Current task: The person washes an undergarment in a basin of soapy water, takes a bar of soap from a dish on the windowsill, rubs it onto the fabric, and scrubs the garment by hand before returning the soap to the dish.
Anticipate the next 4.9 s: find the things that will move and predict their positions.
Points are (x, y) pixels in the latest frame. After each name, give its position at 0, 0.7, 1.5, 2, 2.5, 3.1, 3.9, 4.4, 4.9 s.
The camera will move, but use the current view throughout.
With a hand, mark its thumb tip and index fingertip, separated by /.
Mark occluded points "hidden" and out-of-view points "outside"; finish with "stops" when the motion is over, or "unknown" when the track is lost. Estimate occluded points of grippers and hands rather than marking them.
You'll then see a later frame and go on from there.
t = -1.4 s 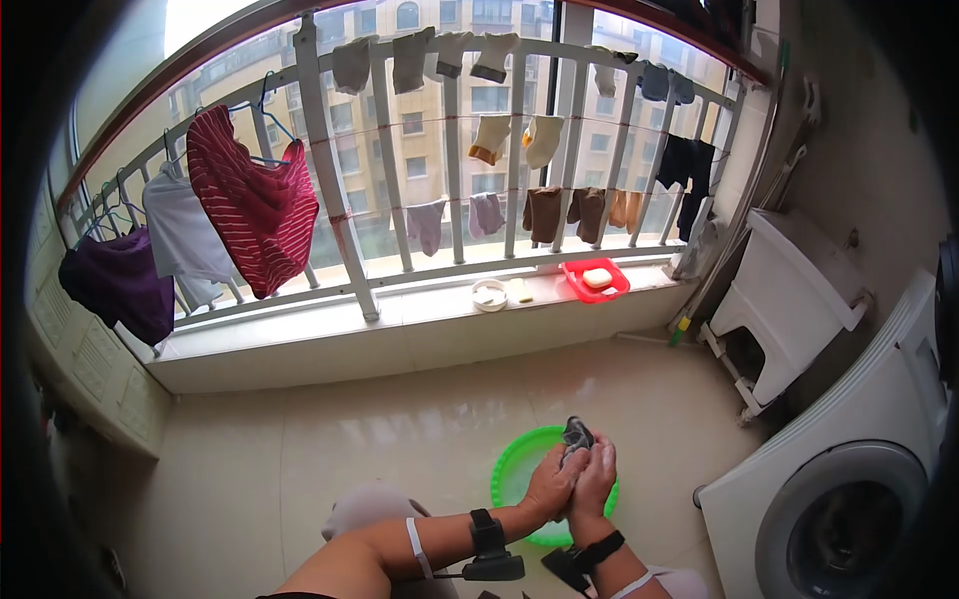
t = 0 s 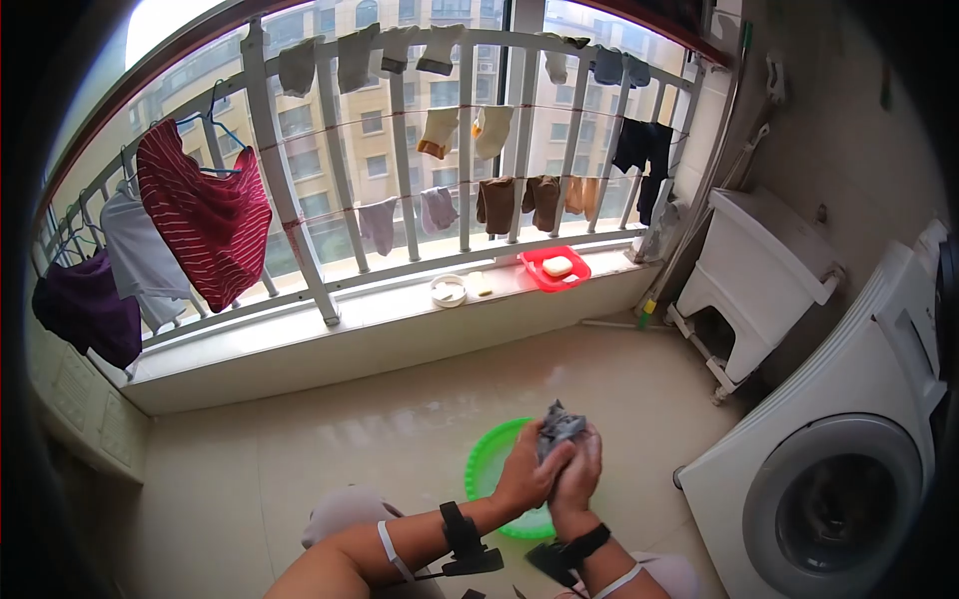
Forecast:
gray undergarment: (559, 428) (542, 467) (540, 434) (535, 457) (537, 453) (537, 441) (536, 453) (548, 450) (550, 446)
left hand: (557, 436)/(546, 421) (556, 459)/(561, 456) (552, 444)/(552, 434) (551, 453)/(552, 445) (546, 428)/(545, 434) (552, 444)/(550, 440) (539, 437)/(552, 435) (561, 453)/(560, 440) (557, 440)/(548, 421)
right hand: (587, 434)/(574, 419) (563, 436)/(569, 416) (545, 449)/(556, 424) (552, 445)/(559, 423) (559, 438)/(556, 423) (559, 445)/(563, 423) (547, 443)/(554, 425) (568, 442)/(564, 435) (578, 438)/(567, 430)

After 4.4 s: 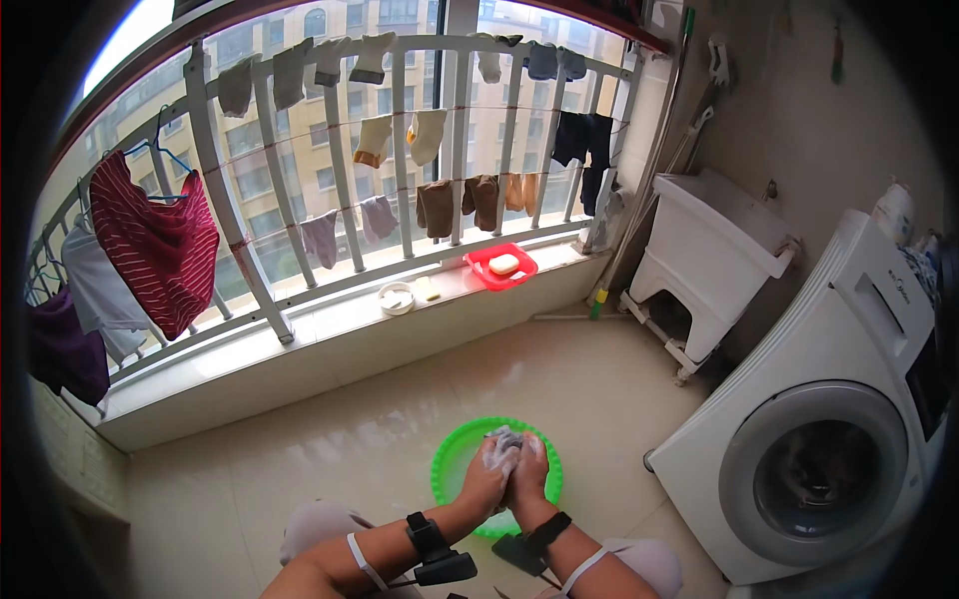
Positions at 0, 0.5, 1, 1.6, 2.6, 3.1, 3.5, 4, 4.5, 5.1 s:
gray undergarment: (505, 448) (505, 443) (505, 446) (504, 443) (505, 457) (515, 467) (505, 438) (503, 438) (515, 437) (433, 419)
left hand: (516, 449)/(514, 437) (510, 436)/(499, 418) (502, 416)/(507, 416) (497, 415)/(495, 411) (512, 444)/(502, 447) (520, 456)/(508, 456) (459, 400)/(460, 398) (480, 399)/(486, 392) (474, 406)/(479, 399) (426, 396)/(432, 395)
right hand: (525, 438)/(521, 431) (534, 433)/(521, 426) (513, 448)/(492, 441) (533, 428)/(529, 433) (517, 436)/(515, 445) (528, 442)/(516, 449) (573, 435)/(559, 453) (546, 425)/(556, 418) (571, 416)/(573, 421) (534, 414)/(524, 419)

